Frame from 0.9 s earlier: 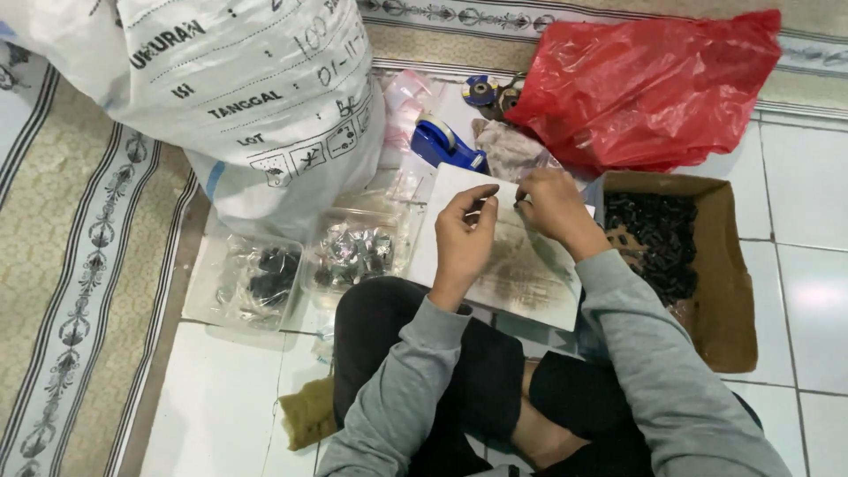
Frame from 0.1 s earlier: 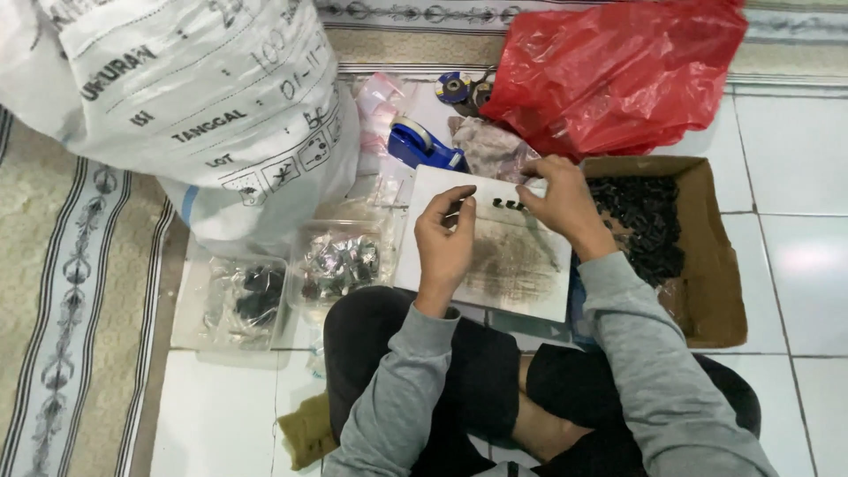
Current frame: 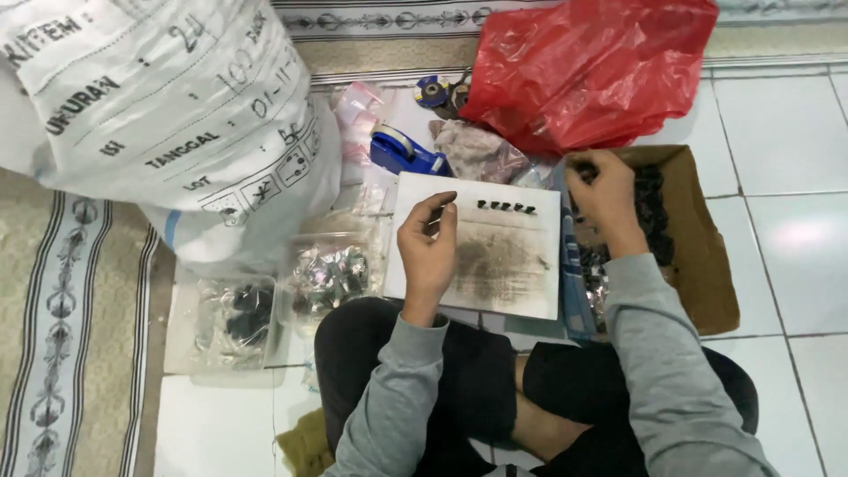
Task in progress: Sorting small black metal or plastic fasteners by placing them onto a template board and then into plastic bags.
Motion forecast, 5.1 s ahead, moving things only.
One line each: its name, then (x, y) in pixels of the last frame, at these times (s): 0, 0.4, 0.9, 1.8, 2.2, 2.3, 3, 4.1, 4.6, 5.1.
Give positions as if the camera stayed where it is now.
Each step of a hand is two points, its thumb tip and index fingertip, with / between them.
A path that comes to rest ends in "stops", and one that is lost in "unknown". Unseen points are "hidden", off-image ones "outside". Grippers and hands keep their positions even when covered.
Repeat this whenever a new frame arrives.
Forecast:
small black fastener: hidden hidden (648, 220) (573, 275) (581, 265) (591, 263) (632, 247) (460, 208) (461, 211) (470, 213)
small bunch of black fastener parts: (432, 224) (460, 229) (548, 264) (544, 290) (558, 276) (566, 275) (608, 251) hidden (442, 214) (444, 208)
left hand: (450, 209)/(455, 196) (482, 216)/(486, 205) (569, 261)/(574, 254) (569, 281)/(573, 274) (577, 273)/(581, 263) (586, 274)/(589, 263) (631, 256)/(631, 247) (449, 224)/(456, 209) (451, 219)/(457, 208) (453, 217)/(457, 198)
right hand: (567, 174)/(573, 159) (607, 215)/(618, 205) (657, 219)/(651, 217) (575, 285)/(576, 274) (584, 273)/(586, 265) (592, 272)/(594, 263) (636, 255)/(633, 250) (467, 217)/(469, 211) (518, 198)/(519, 192) (616, 235)/(622, 231)

